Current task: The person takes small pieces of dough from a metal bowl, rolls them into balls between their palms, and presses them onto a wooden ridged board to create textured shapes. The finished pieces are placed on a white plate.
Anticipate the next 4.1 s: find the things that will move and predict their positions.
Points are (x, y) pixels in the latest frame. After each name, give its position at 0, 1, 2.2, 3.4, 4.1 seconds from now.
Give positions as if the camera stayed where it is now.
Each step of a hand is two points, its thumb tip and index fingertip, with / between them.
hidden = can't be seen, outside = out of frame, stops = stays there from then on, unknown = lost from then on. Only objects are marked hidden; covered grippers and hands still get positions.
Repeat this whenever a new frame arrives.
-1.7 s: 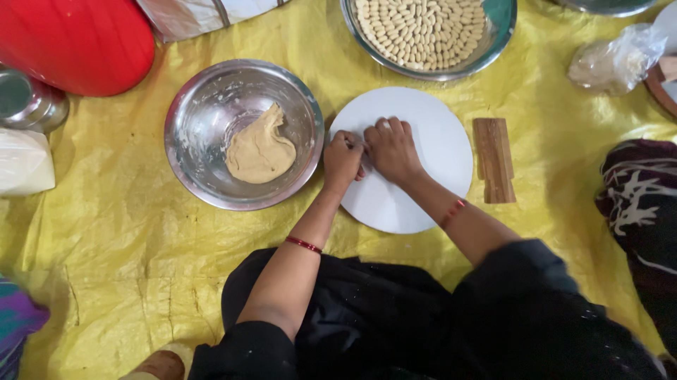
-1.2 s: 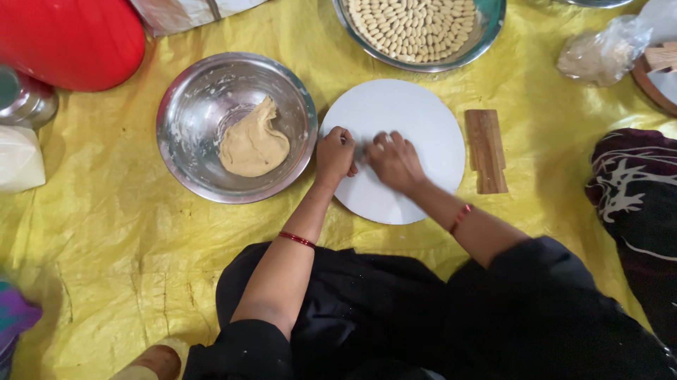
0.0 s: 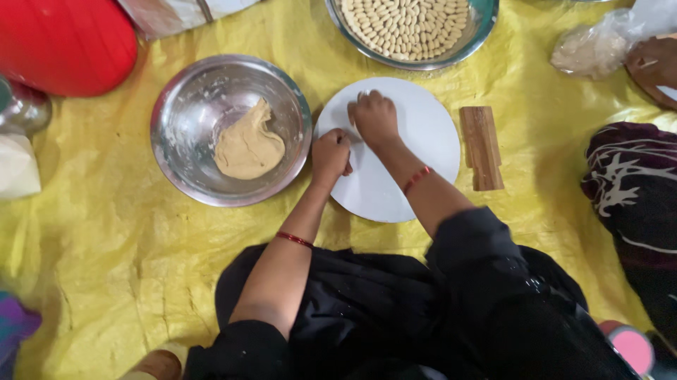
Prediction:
hand-sized lump of dough: hidden (349, 120) (399, 146) hidden (401, 158)
right hand: (358, 117)/(358, 120) (361, 122)/(352, 112) (402, 144)/(402, 131) (349, 101)/(355, 87) (401, 173)/(404, 147)

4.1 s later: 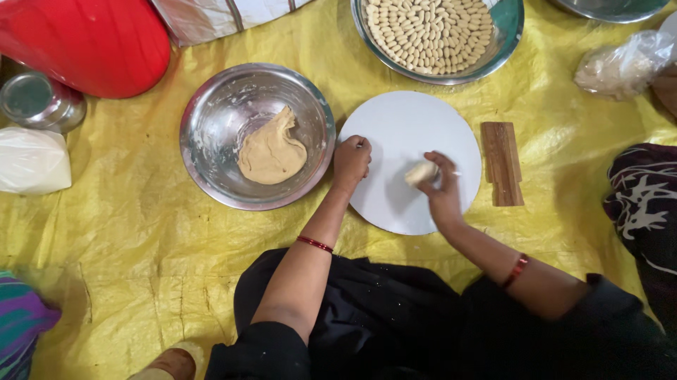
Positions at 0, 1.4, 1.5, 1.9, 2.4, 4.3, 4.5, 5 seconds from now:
hand-sized lump of dough: (420, 172) hidden hidden (396, 177) (408, 170) (350, 172) (355, 172) (369, 172)
left hand: (368, 144)/(370, 151) (371, 146)/(375, 154) (370, 144)/(375, 152) (370, 148)/(376, 148) (417, 190)/(413, 158) (338, 134)/(346, 106) (371, 140)/(403, 122) (341, 127)/(354, 110)
right hand: (418, 188)/(423, 162) (373, 97)/(383, 85) (372, 102)/(386, 77) (402, 216)/(389, 171) (414, 175)/(416, 162) (358, 196)/(370, 151) (394, 138)/(417, 99) (366, 197)/(376, 149)

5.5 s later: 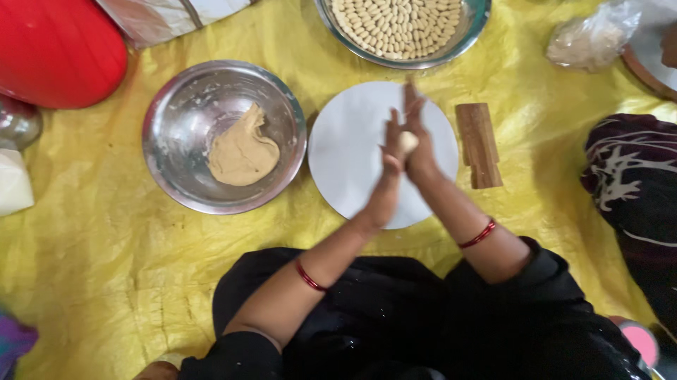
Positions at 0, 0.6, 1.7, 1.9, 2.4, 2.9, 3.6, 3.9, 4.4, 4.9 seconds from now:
hand-sized lump of dough: (408, 141) (421, 132) (351, 151) (320, 161) hidden hidden hidden (411, 149) (343, 170) (344, 166)
left hand: (380, 153)/(387, 116) (392, 160)/(403, 124) (328, 130)/(362, 110) (305, 121)/(316, 92) (351, 144)/(374, 122) (331, 138)/(365, 112) (352, 150)/(348, 116) (387, 175)/(392, 134) (297, 135)/(337, 124) (312, 128)/(329, 122)
right hand: (413, 105)/(408, 83) (424, 87)/(424, 71) (341, 158)/(369, 107) (316, 203)/(337, 151) (361, 137)/(383, 85) (354, 123)/(371, 88) (354, 161)/(366, 112) (454, 85)/(439, 68) (372, 139)/(364, 105) (457, 152)/(487, 111)

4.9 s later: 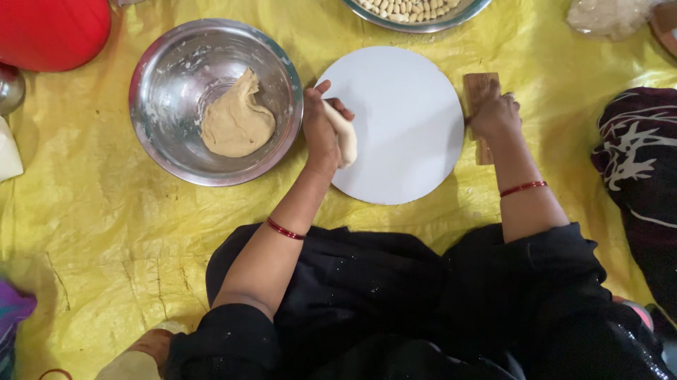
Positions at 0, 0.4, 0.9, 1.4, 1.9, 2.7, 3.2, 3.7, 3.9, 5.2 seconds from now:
hand-sized lump of dough: (344, 135) (349, 140) (338, 150) (335, 158) (335, 158) (338, 153) (338, 150) (337, 158) stops
ridged wooden board: (482, 116) (490, 100) (374, 143) (374, 143) (374, 143) (374, 143) (376, 141) (389, 132) stops
small ridged dough piece: hidden hidden hidden hidden (378, 114) (439, 91) stops
left hand: (311, 92)/(330, 86) (344, 93)/(353, 85) (354, 94)/(354, 77) (376, 109)/(372, 128) (374, 109)/(369, 128) (363, 93)/(369, 109) (356, 88)/(367, 97) (377, 111)/(364, 73) (378, 114)/(374, 91) (380, 124)/(372, 139)
right hand: (464, 124)/(499, 80) (472, 99)/(495, 72) (388, 122)/(395, 83) (377, 117)/(373, 110) (384, 120)/(378, 111) (441, 92)/(453, 93) (357, 161)/(357, 117) (375, 124)/(370, 101) (377, 120)/(373, 105) (404, 116)/(397, 120)

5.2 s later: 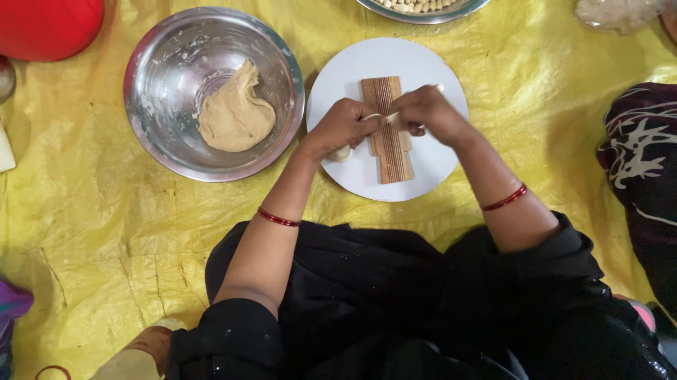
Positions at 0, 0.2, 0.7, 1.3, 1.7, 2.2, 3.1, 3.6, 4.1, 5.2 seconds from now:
hand-sized lump of dough: (340, 153) (340, 144) (341, 146) (341, 149) (337, 149) (334, 149) (336, 137) hidden hidden (401, 96)
small ridged dough piece: (392, 118) (457, 75) (447, 94) stops
small ridged dough piece: hidden hidden hidden hidden (381, 110) (406, 104) (439, 96) (435, 103) stops
left hand: (379, 120)/(371, 136) (365, 94)/(368, 112) (372, 98)/(368, 82) (380, 109)/(383, 90) (380, 108)/(377, 127) (379, 117)/(369, 133) (367, 96)/(374, 104) (377, 112)/(361, 61) (383, 115)/(374, 63) (373, 123)/(394, 69)
right hand: (404, 113)/(396, 116) (462, 74)/(454, 85) (445, 96)/(459, 98) (376, 117)/(376, 101) (379, 112)/(375, 101) (387, 118)/(382, 114) (443, 98)/(459, 97) (374, 123)/(366, 101) (404, 83)/(397, 37) (424, 65)/(432, 37)

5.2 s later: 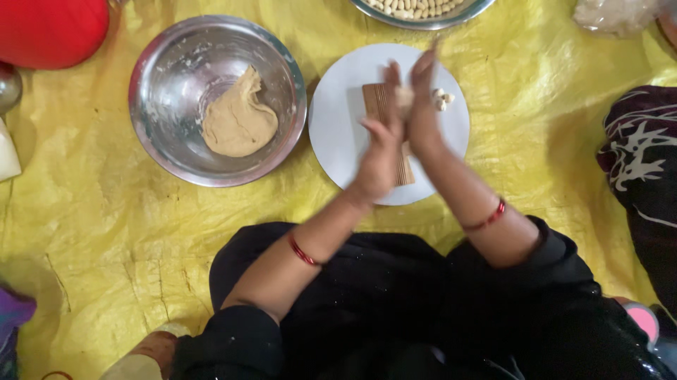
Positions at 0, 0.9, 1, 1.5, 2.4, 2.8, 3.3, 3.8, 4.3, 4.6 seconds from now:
hand-sized lump of dough: (403, 98) (391, 143) (391, 143) (388, 145) (384, 148) (434, 111) (339, 131) (367, 150) (395, 168) hidden
left hand: (377, 125)/(396, 71) (380, 108)/(382, 72) (305, 83)/(355, 51) (338, 92)/(393, 70) (337, 114)/(340, 54) (393, 117)/(420, 75) (303, 84)/(327, 43) (369, 103)/(402, 83) (373, 111)/(404, 84) (390, 124)/(370, 75)
right hand: (425, 67)/(432, 39) (347, 167)/(357, 93) (340, 184)/(342, 101) (373, 104)/(408, 47) (356, 175)/(354, 96) (460, 45)/(458, 1) (335, 156)/(354, 96) (378, 96)/(407, 48) (389, 91)/(403, 43) (419, 80)/(397, 63)

